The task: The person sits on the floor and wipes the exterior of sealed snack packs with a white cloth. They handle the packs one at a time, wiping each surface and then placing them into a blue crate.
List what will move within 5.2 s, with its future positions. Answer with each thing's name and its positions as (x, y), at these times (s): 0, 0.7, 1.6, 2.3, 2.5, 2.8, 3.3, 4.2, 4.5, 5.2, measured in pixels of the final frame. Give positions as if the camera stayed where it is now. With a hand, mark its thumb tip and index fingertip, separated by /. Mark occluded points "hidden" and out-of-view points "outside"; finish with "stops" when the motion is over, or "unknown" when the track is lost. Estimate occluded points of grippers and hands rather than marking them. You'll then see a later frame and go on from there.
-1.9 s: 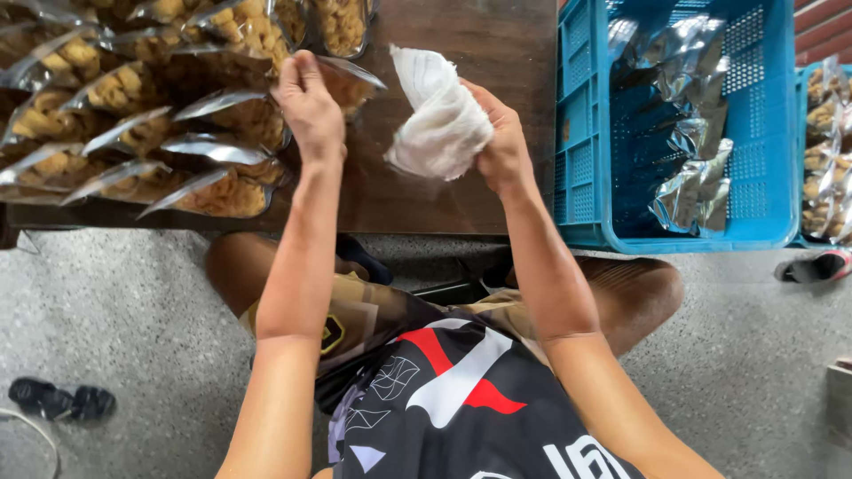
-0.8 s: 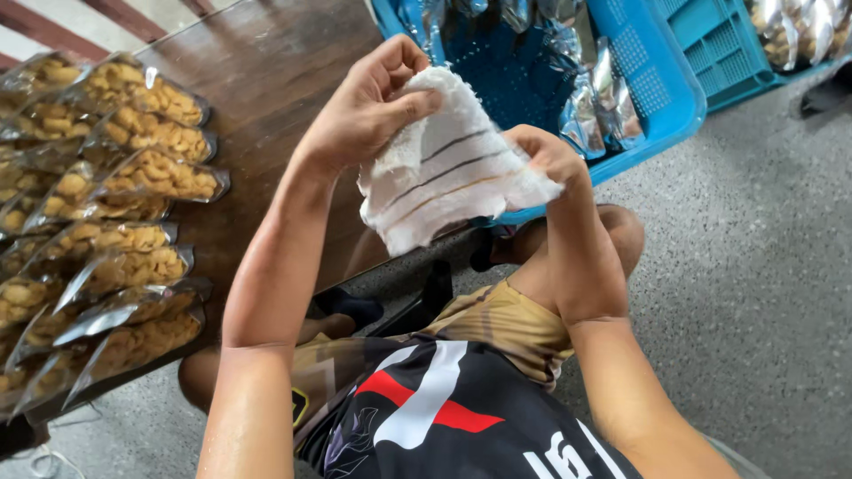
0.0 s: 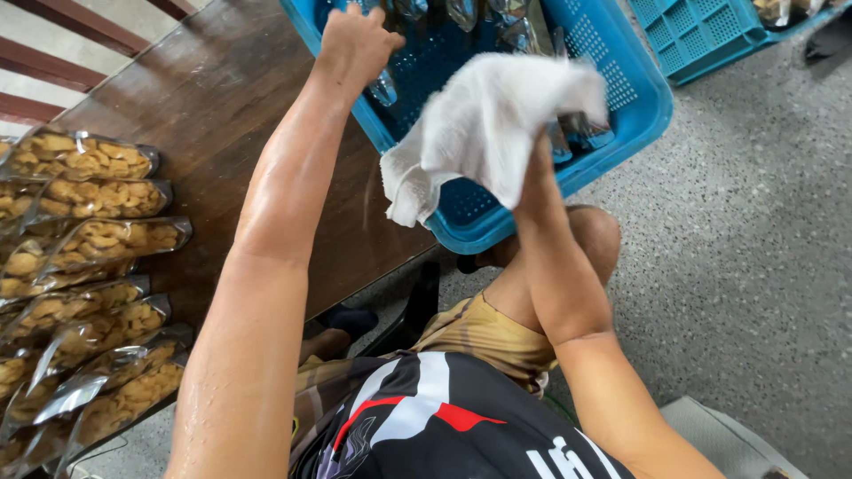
white cloth: (490, 126) (399, 170) (299, 300) (206, 263) (224, 245) (266, 259) (268, 258) (234, 305) (208, 295) (265, 289)
foil-backed snack pack: (377, 73) (218, 166) (220, 293) (195, 291) (211, 303) (211, 306) (206, 316) (226, 316) (219, 316) (248, 309)
left hand: (369, 55)/(387, 44) (168, 205)/(179, 217) (199, 314)/(213, 316) (201, 318)/(196, 300) (195, 322)/(189, 301) (189, 335)/(189, 318) (176, 352)/(182, 331) (242, 333)/(193, 324) (234, 328)/(190, 318) (213, 304)/(208, 290)
right hand: (503, 101)/(473, 91) (408, 185)/(399, 184) (275, 269)/(283, 271) (241, 304)/(212, 288) (244, 304)/(220, 275) (245, 295)/(225, 262) (259, 312)/(235, 277) (219, 321)/(217, 301) (213, 313)/(210, 301) (250, 286)/(259, 279)

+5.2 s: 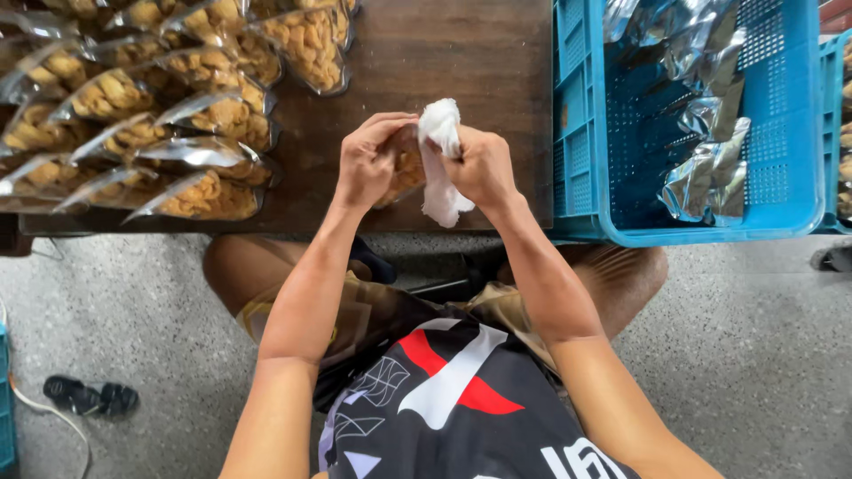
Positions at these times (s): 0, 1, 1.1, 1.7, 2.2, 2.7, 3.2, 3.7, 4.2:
white cloth: (442, 160) (440, 162) (438, 151) (442, 161) (416, 105) (544, 141) (738, 186) (757, 193) (694, 100)
foil-backed snack pack: (403, 168) (408, 149) (408, 150) (388, 162) (312, 91) (300, 75) stops
left hand: (398, 139)/(413, 123) (417, 123)/(413, 134) (419, 121)/(413, 134) (418, 133)/(407, 137) (294, 78)/(296, 71) (269, 88)/(278, 77) (682, 121)/(673, 132) (687, 203)/(696, 188) (663, 107)/(659, 88)
right hand: (434, 148)/(443, 148) (431, 172)/(435, 162) (430, 173)/(434, 156) (443, 170)/(432, 149) (442, 129)/(422, 90) (566, 126)/(556, 90) (771, 179)/(746, 154) (780, 197)/(770, 180) (585, 162)/(679, 100)

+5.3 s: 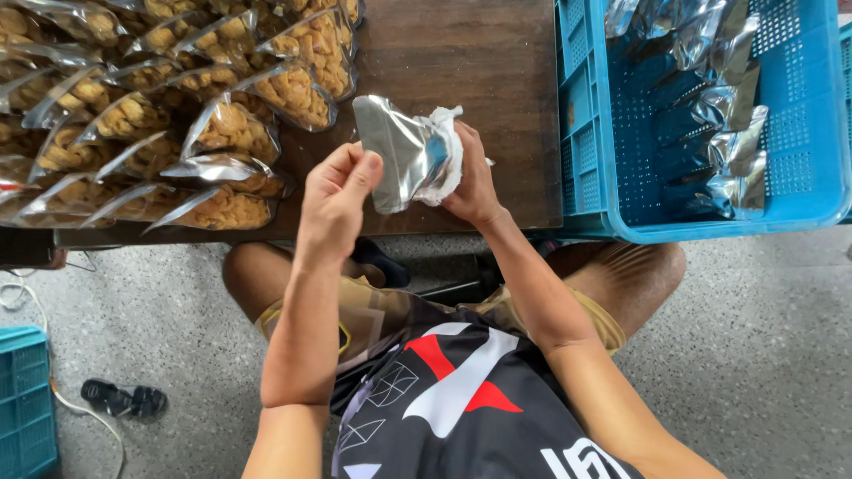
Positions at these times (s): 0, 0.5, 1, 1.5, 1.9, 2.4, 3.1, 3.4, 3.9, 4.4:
white cloth: (447, 153) (439, 199) (425, 185) (435, 185) (435, 192) (424, 196) (399, 176) (336, 152) (354, 127) (656, 144)
foil-backed snack pack: (399, 153) (371, 162) (389, 176) (387, 164) (401, 170) (398, 169) (373, 164) (324, 157) (296, 129) (305, 125)
left hand: (367, 154)/(377, 162) (397, 172)/(358, 136) (407, 193)/(371, 161) (407, 171)/(356, 140) (394, 152)/(395, 154) (378, 159)/(384, 154) (374, 153)/(372, 132) (320, 175)/(319, 170) (345, 161)/(345, 150) (687, 121)/(655, 132)
right hand: (420, 184)/(443, 119) (440, 182)/(432, 170) (411, 180)/(408, 162) (434, 169)/(431, 159) (435, 176)/(438, 170) (420, 188)/(420, 157) (396, 159)/(395, 141) (332, 139)/(325, 123) (359, 124)/(346, 86) (717, 136)/(672, 102)

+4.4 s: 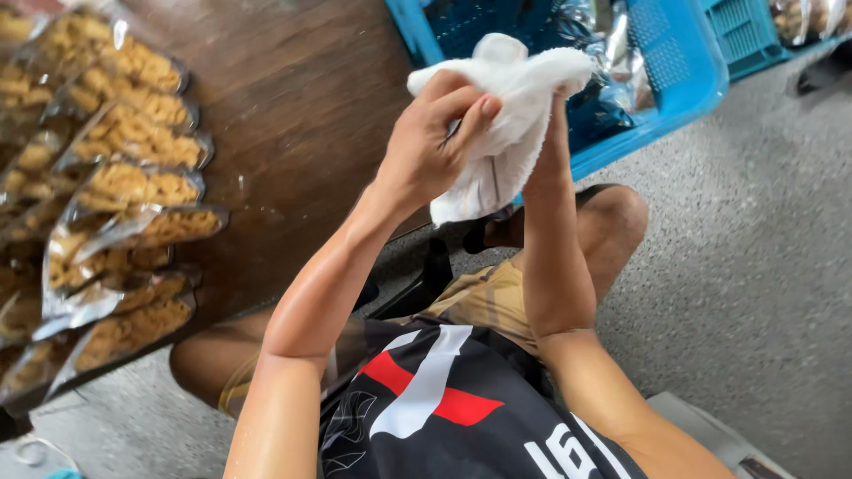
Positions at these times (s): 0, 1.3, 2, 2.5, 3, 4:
white cloth: (503, 120) (505, 74) (296, 201) (347, 204) (339, 186) (371, 231)
foil-backed snack pack: hidden (457, 44) (264, 192) (298, 189) (319, 218) (328, 194)
left hand: (497, 106)/(484, 119) (484, 93)/(480, 49) (256, 226)/(254, 202) (242, 252)/(208, 201) (329, 225)/(287, 216) (282, 198)/(276, 196)
right hand: (568, 84)/(518, 59) (478, 123)/(497, 56) (292, 236)/(272, 188) (346, 242)/(311, 191) (330, 207)/(328, 153) (356, 194)/(345, 180)

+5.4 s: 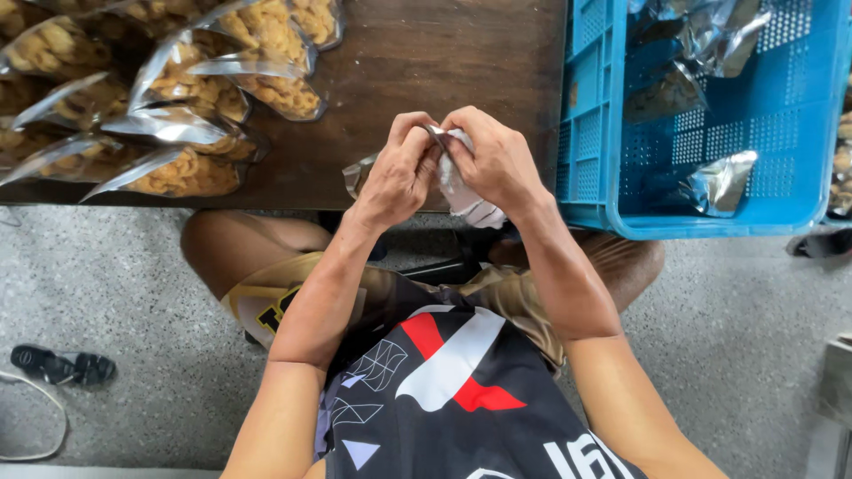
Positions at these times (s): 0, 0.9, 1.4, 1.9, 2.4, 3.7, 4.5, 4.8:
white cloth: (466, 184) (287, 102) (501, 156) (617, 126) (795, 194) (486, 87) (481, 170) (489, 167)
foil-backed snack pack: (406, 160) (261, 102) (325, 121) stops
foil-backed snack pack: hidden hidden hidden hidden (733, 80) (454, 88) (439, 110) (438, 154)
left hand: (437, 152)/(436, 143) (301, 137)/(270, 117) (474, 135)/(468, 126) (661, 63)/(645, 45) (747, 67)/(717, 104) (465, 116)/(480, 90) (446, 130)/(395, 41) (466, 141)/(435, 96)
right hand: (453, 140)/(451, 128) (273, 84)/(291, 74) (526, 177)/(525, 158) (585, 132)/(586, 110) (842, 178)/(827, 154) (453, 123)/(464, 78) (447, 187)/(438, 138) (458, 160)/(449, 154)

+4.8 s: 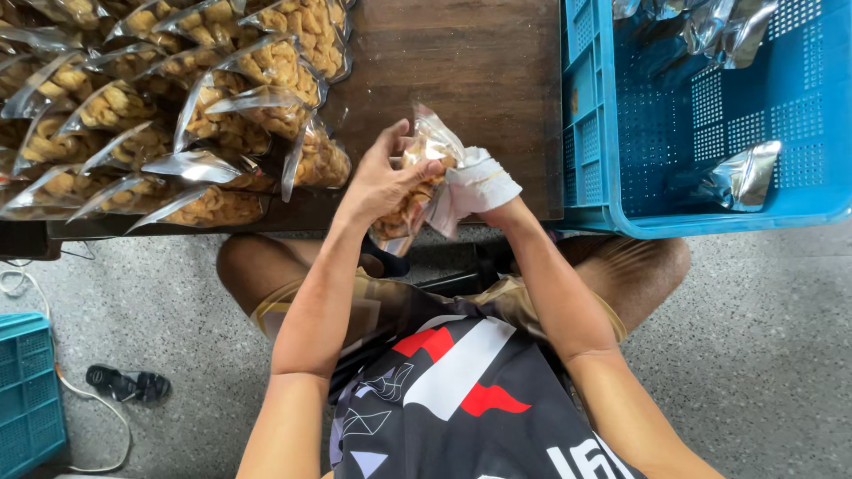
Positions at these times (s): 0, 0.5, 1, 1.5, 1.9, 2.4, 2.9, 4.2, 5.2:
white cloth: (473, 186) (435, 149) (479, 171) (479, 161) (458, 166) (458, 158) (438, 158) (445, 147) (396, 170)
foil-backed snack pack: (415, 180) (397, 159) (427, 155) (422, 155) (407, 165) (404, 164) (394, 175) (380, 194) (354, 200)
left hand: (436, 166)/(412, 126) (427, 177)/(389, 146) (449, 170)/(411, 137) (436, 131)/(427, 136) (431, 137)/(426, 142) (437, 128)/(426, 140) (438, 135)/(427, 128) (439, 161)/(431, 132) (373, 173)/(372, 155)
right hand: (440, 183)/(434, 177) (426, 169)/(426, 139) (455, 162)/(457, 136) (459, 165)/(447, 147) (448, 166)/(447, 160) (442, 148)/(440, 144) (456, 147)/(444, 129) (455, 150)/(453, 137) (403, 168)/(413, 161)

